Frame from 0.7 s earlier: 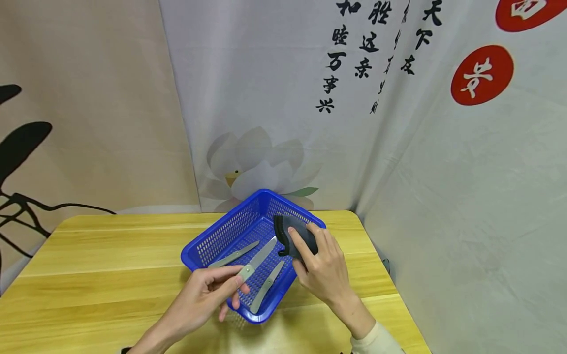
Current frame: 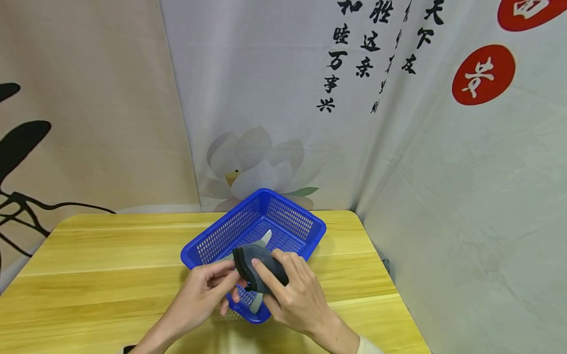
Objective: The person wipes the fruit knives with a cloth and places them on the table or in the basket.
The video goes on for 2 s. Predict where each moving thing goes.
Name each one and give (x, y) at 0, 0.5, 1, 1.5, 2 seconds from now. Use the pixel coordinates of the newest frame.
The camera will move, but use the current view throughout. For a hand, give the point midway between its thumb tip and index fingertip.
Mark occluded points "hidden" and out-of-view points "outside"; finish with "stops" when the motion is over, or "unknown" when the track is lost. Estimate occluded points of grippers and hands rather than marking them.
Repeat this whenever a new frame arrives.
pale green fruit knife: (256, 249) (247, 266) (252, 265) (251, 261) hidden
dark gray cloth: (256, 268) (264, 261) (283, 245) (309, 238) hidden
right hand: (257, 274) (262, 267) (279, 250) (304, 241) unknown

